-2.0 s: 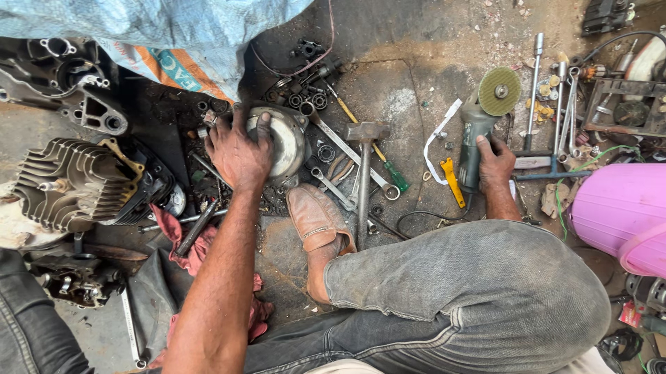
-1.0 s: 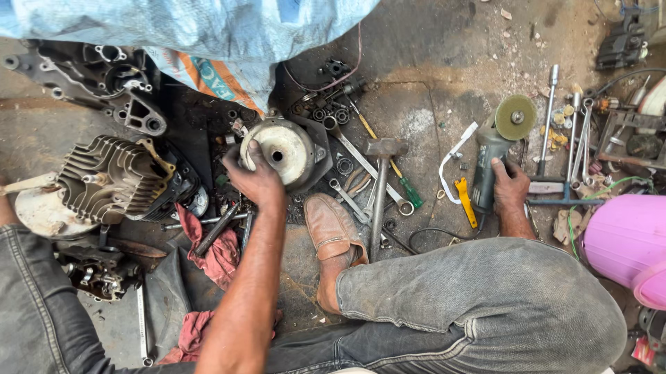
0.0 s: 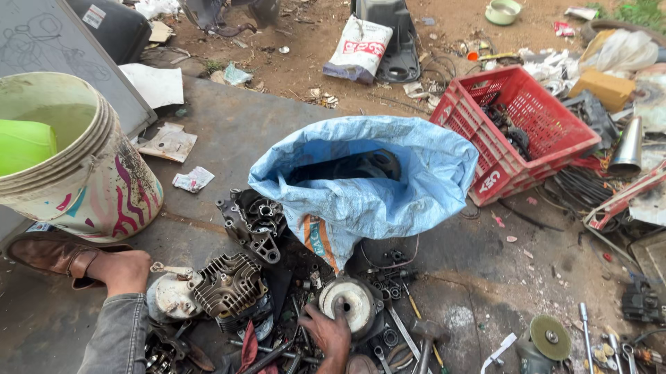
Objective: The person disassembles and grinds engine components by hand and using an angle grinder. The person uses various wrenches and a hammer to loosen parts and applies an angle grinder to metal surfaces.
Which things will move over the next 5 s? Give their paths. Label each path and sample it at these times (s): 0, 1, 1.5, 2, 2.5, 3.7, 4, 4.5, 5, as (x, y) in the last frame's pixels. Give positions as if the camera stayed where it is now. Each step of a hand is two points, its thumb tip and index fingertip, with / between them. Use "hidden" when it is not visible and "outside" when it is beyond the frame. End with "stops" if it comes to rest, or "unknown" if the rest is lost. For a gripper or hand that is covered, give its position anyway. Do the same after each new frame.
round silver metal housing: (347, 306) (345, 308) (344, 301) (344, 301) (344, 301) (368, 312) stops
left hand: (340, 298)/(307, 303) (341, 307)/(310, 297) (327, 332)/(298, 313) (321, 347)/(296, 326) (323, 333)/(303, 316) (360, 326)/(335, 313) (346, 322)/(319, 311) (315, 329)/(316, 316) outside
right hand: (443, 347)/(452, 351) (274, 329)/(280, 312) (244, 359)/(252, 337) outside/(290, 361) (434, 357)/(442, 338) outside outside outside outside

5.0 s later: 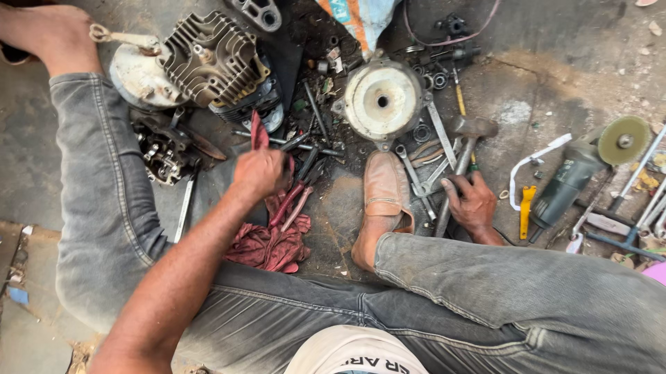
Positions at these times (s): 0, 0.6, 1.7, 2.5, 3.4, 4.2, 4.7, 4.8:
round silver metal housing: (382, 102) (382, 102) (382, 102) (375, 92) (377, 87) (347, 87) (355, 85) (365, 75)
flat steel chisel: (308, 164) (300, 159) (305, 124) (305, 119) (316, 108) (299, 67) (312, 65) (327, 65)
metal-handled hammer: (462, 162) (466, 168) (474, 161) (470, 153) stops
left hand: (283, 169)/(274, 172) (303, 161)/(287, 155) (326, 121)/(317, 116) (333, 117)/(365, 96) (355, 126)/(367, 97) (324, 54)/(311, 72) (341, 71)/(320, 65) (357, 76)/(336, 38)
right hand: (442, 183)/(449, 178) (436, 184)/(443, 179) (435, 180)/(443, 173) (431, 178)/(437, 173) stops

